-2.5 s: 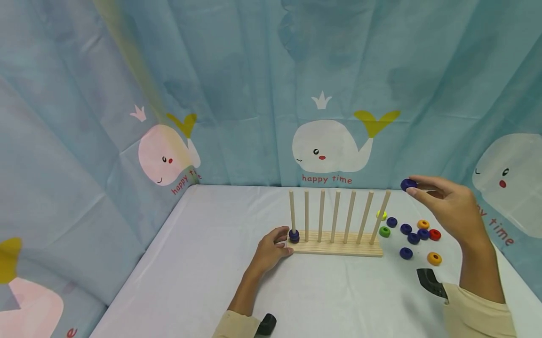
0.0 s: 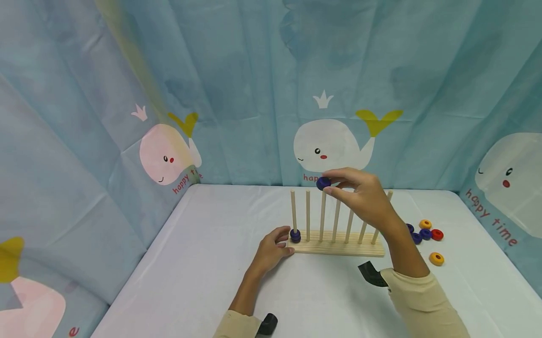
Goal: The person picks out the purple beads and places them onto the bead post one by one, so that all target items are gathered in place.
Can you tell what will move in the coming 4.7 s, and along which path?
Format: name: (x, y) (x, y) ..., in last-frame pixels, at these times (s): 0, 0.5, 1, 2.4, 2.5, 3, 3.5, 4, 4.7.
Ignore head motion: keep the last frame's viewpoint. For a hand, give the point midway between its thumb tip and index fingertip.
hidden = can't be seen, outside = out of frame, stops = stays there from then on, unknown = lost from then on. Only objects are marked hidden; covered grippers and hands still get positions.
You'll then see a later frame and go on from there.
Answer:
purple bead: (324, 183) (310, 187) (303, 187) (292, 191) (294, 209) (295, 229) stops
right hand: (321, 185) (306, 188) (299, 189) (289, 190) (290, 189) (299, 187) (317, 184) (341, 185) (380, 190)

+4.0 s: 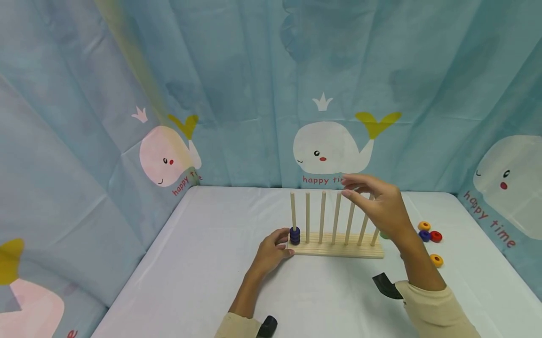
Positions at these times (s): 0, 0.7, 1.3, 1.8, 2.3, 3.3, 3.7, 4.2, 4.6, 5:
right hand: (340, 187) (379, 192) (403, 197) (411, 199) (421, 202) (426, 216) (428, 223) (426, 230) (424, 233) (423, 234)

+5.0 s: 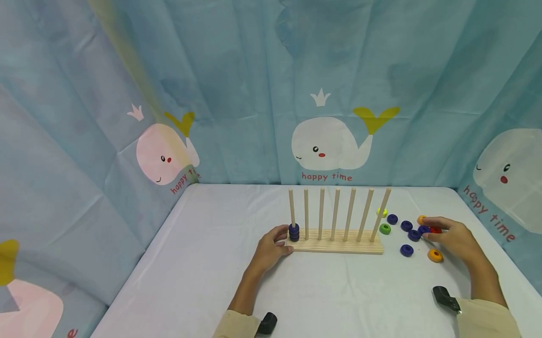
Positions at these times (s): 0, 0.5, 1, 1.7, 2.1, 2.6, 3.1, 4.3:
purple bead: (424, 230) (426, 227) (430, 215) (427, 201) (421, 195) (415, 190) (411, 183) (370, 176)
right hand: (422, 229) (425, 226) (429, 214) (424, 202) (419, 196) (412, 191) (409, 184) (367, 177)

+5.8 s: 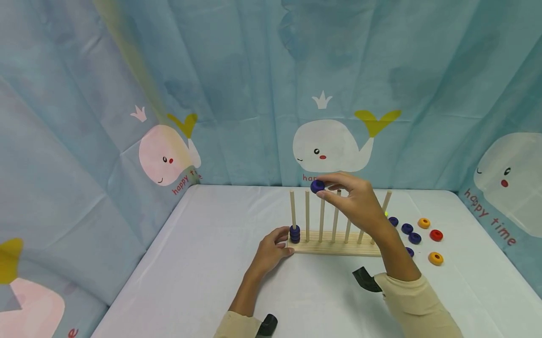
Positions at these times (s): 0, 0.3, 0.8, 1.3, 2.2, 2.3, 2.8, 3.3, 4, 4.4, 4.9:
purple bead: (318, 186) (311, 187) (300, 188) (295, 190) (294, 225) stops
right hand: (313, 188) (306, 188) (296, 191) (290, 192) (291, 191) (293, 190) (311, 187) (338, 188) (372, 191) (388, 192) (404, 191)

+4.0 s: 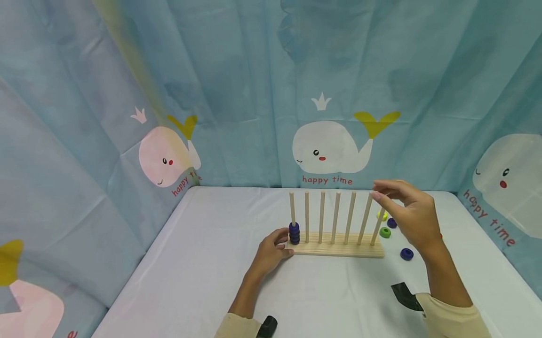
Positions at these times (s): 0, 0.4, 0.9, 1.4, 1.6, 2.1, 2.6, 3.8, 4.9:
purple bead: (406, 230) (406, 230) (406, 230) (406, 230) (406, 230) (406, 230) (406, 230) (405, 229) (410, 210)
right hand: (372, 192) (387, 193) (404, 193) (406, 196) (407, 199) (406, 207) (404, 216) (401, 227) (407, 208)

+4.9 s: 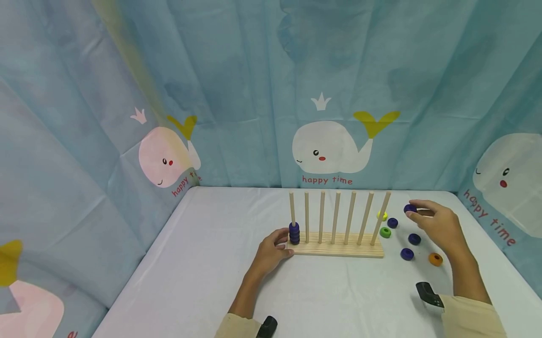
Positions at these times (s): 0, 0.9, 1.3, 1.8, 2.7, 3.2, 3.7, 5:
purple bead: (410, 209) (415, 198) (414, 193) (411, 190) (400, 181) (379, 176) (360, 181) (320, 183)
right hand: (408, 208) (411, 197) (412, 194) (411, 192) (398, 183) (378, 179) (357, 182) (316, 185)

